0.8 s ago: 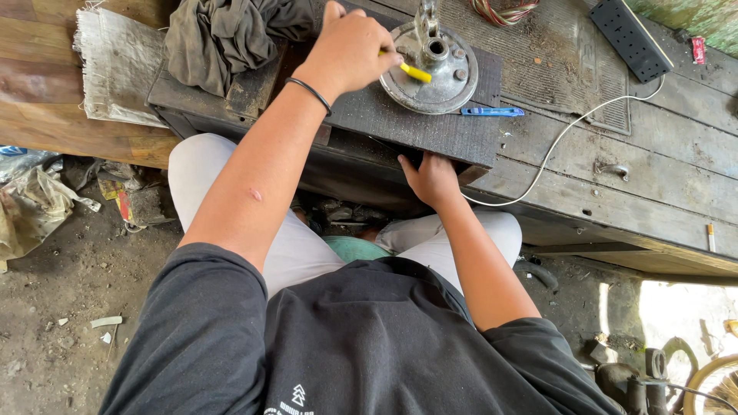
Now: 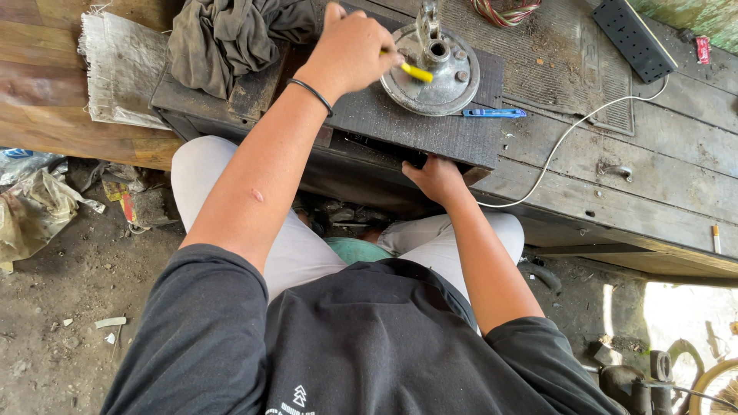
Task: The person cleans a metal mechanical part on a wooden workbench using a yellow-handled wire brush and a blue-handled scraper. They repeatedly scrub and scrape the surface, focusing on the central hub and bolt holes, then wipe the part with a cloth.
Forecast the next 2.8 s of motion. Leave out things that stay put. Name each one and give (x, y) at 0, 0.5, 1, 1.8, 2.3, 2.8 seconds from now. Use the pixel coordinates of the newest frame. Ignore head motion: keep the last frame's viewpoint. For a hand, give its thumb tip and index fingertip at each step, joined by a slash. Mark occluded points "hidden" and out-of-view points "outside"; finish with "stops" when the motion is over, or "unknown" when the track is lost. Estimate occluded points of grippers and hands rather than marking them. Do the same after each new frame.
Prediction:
yellow-handled wire brush: (409, 70) (405, 74) (416, 87) (403, 65) (419, 88) (404, 70)
left hand: (403, 52)/(385, 67) (398, 61)/(384, 77) (411, 74)/(394, 88) (396, 67)/(387, 69) (407, 80)/(399, 87) (394, 61)/(386, 69)
right hand: (407, 172)/(411, 158) (406, 188)/(421, 154) (459, 41)/(477, 10) (458, 69)/(453, 39) (453, 82)/(456, 42) (456, 80)/(456, 43)

